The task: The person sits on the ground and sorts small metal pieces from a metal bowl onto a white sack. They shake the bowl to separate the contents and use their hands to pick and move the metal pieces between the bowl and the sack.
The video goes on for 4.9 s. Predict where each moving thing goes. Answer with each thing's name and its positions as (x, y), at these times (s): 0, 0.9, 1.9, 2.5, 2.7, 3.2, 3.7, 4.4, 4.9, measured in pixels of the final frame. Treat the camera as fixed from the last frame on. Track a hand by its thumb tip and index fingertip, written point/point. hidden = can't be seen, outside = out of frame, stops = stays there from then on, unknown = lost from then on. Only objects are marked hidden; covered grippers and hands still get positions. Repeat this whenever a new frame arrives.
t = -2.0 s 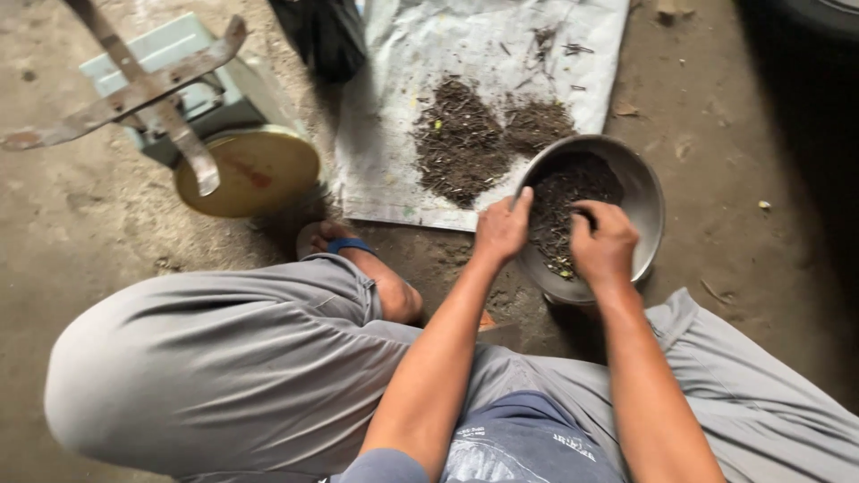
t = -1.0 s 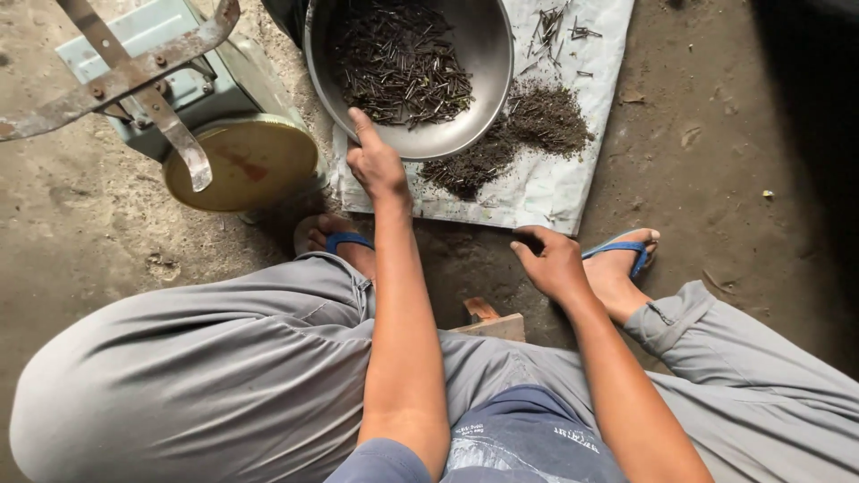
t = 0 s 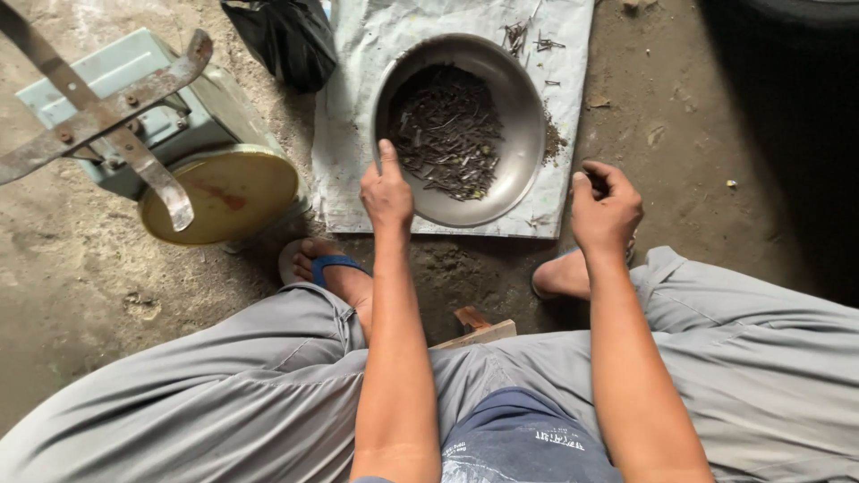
round metal bowl: (459, 130) (379, 159) (406, 243) (398, 237) (397, 234) (393, 226) (395, 220) (447, 163) (493, 178)
batch of small nails and dirt: (446, 131) (376, 160) (400, 229) (392, 225) (392, 222) (388, 213) (390, 208) (446, 158) (492, 170)
left hand: (381, 139)/(399, 164) (316, 187)/(334, 206) (340, 258)/(352, 269) (334, 259)/(352, 274) (338, 256)/(341, 262) (329, 250)/(348, 269) (329, 245)/(347, 264) (378, 182)/(383, 210) (425, 175)/(409, 198)
right hand: (586, 176)/(589, 164) (511, 127)/(509, 120) (430, 113)/(427, 116) (450, 98)/(447, 95) (459, 119)/(433, 80) (454, 152)/(442, 138) (477, 133)/(472, 117) (522, 165)/(519, 170) (554, 215)/(550, 208)

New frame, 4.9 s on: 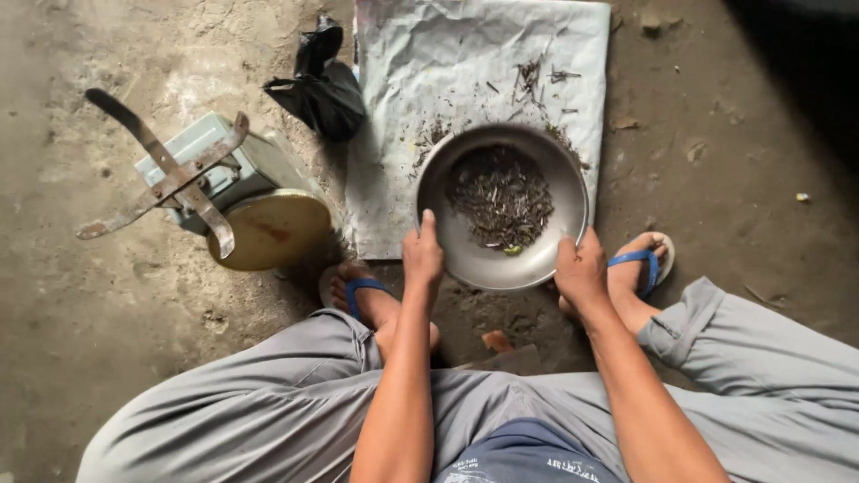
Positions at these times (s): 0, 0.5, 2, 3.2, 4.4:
round metal bowl: (502, 207) (532, 172) (545, 222) (535, 242) (521, 241)
batch of small nails and dirt: (501, 199) (527, 178) (529, 217) (528, 235) (508, 212)
left hand: (431, 207)/(426, 228) (442, 173)/(457, 186) (476, 224)/(480, 227) (471, 235)/(466, 237) (466, 219)/(469, 233)
right hand: (568, 240)/(566, 233) (598, 221)/(593, 218) (503, 243)/(489, 230) (487, 268)/(485, 252) (588, 234)/(584, 234)

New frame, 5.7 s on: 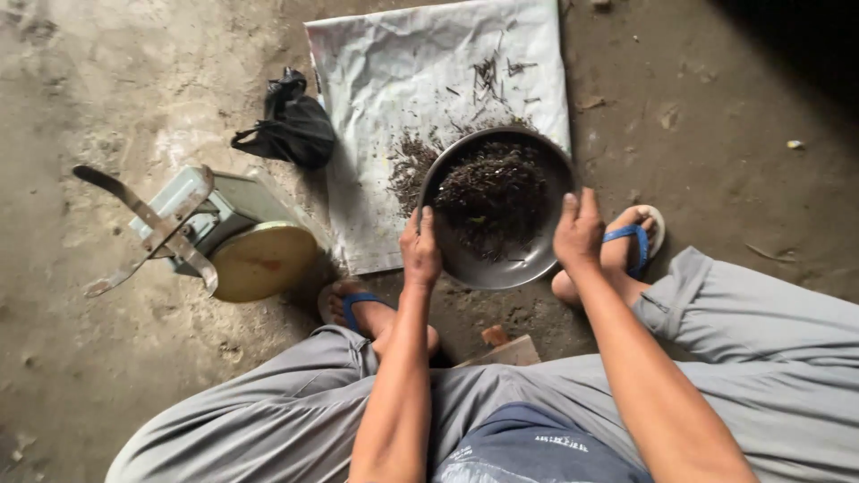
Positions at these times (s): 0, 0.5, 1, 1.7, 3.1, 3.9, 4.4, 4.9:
round metal bowl: (498, 208) (491, 229) (496, 230) (570, 188) (558, 191) (562, 195) stops
batch of small nails and dirt: (491, 196) (486, 226) (488, 218) (565, 165) (555, 169) stops
left hand: (423, 207)/(436, 208) (427, 216)/(433, 229) (429, 219)/(437, 232) (438, 253)/(443, 272) (447, 247)/(435, 261) (434, 212)/(410, 189) (440, 217)/(410, 201) (458, 201)/(449, 175)
right hand: (573, 195)/(574, 187) (560, 213)/(559, 216) (565, 213)/(564, 214) (637, 199)/(631, 209) (627, 197)/(628, 196) (630, 200)/(626, 207) stops

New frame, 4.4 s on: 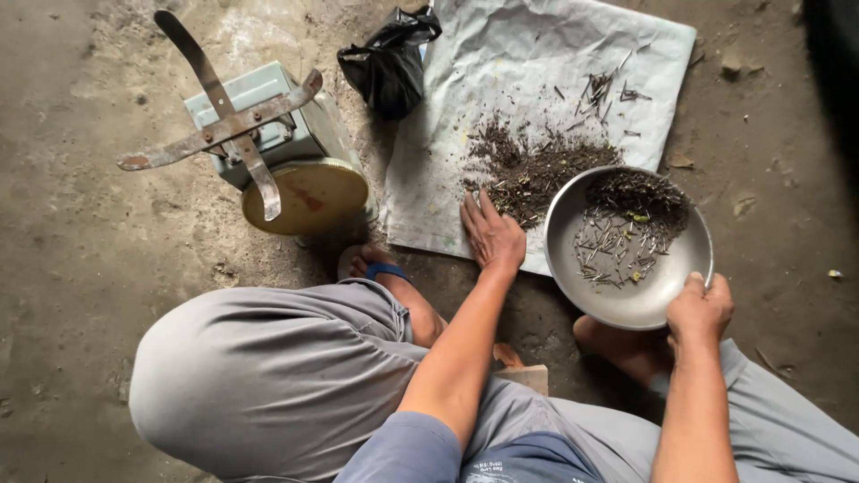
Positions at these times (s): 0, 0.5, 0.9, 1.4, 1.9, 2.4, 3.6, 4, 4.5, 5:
round metal bowl: (628, 247) (635, 251) (638, 255) (630, 256) (628, 254) (628, 260) (632, 263) (598, 255) (492, 254) (488, 252)
batch of small nails and dirt: (631, 223) (640, 224) (646, 226) (638, 229) (638, 229) (637, 234) (642, 238) (603, 231) (472, 226) (459, 217)
left hand: (504, 218)/(479, 191) (530, 210)/(528, 180) (480, 162)/(492, 129) (507, 197)/(501, 190) (499, 196)/(495, 197) (508, 194)/(499, 190) (493, 164)/(480, 126) (516, 169)/(511, 163) (429, 221)/(433, 229) (413, 243)/(416, 244)
right hand: (701, 276)/(690, 288) (707, 280)/(696, 284) (712, 287)/(699, 290) (703, 288)/(691, 294) (700, 287)/(690, 289) (703, 292)/(690, 296) (703, 295)/(695, 296) (679, 273)/(673, 271) (555, 234)/(559, 232) (547, 232)/(557, 232)

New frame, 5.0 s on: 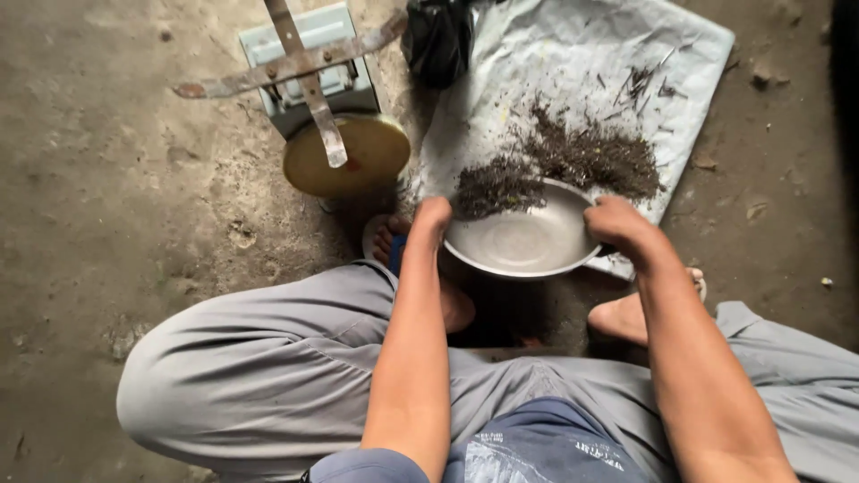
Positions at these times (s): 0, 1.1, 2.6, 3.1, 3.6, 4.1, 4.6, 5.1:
round metal bowl: (521, 228) (531, 238) (760, 150) (466, 15) outside (291, 24) stops
batch of small nails and dirt: (498, 189) (499, 165) stops
left hand: (443, 214)/(443, 216) (444, 199)/(444, 208) (604, 185)/(580, 187) (343, 91)/(321, 89) (170, 66)/(166, 61) (207, 135)/(143, 132) (421, 194)/(412, 186) (477, 182)/(475, 156)
right hand: (587, 211)/(593, 213) (602, 228)/(605, 234) (744, 237)/(740, 224) (604, 211)/(579, 188) (592, 215)/(591, 201) (623, 213)/(628, 204) (596, 221)/(598, 212) (532, 205)/(534, 195)

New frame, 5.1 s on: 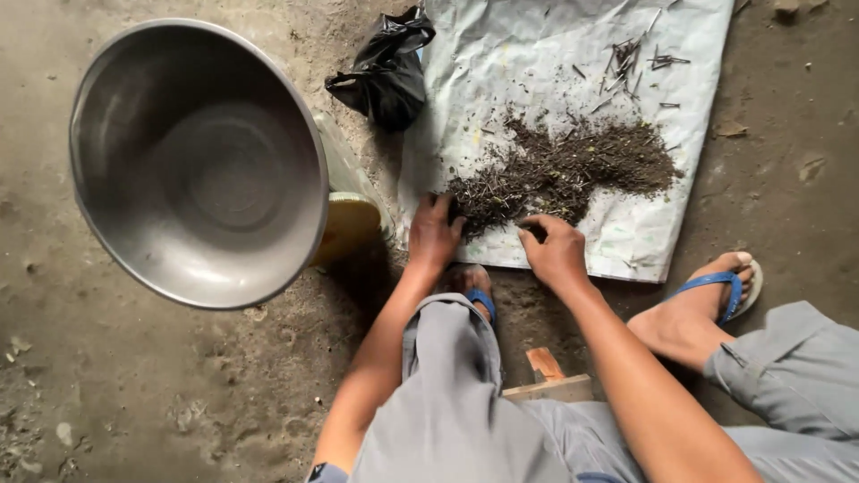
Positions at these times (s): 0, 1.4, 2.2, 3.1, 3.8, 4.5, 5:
left hand: (460, 221)/(452, 195) (483, 210)/(480, 196) (461, 198)/(458, 187) (468, 204)/(475, 201) (488, 213)/(487, 216) (474, 221)/(478, 211) (480, 211)/(482, 201)
right hand: (523, 234)/(524, 221) (505, 208)/(504, 202) (531, 215)/(534, 205) (506, 219)/(511, 208) (504, 230)/(505, 226) (563, 217)/(563, 204) (567, 225)/(574, 215)

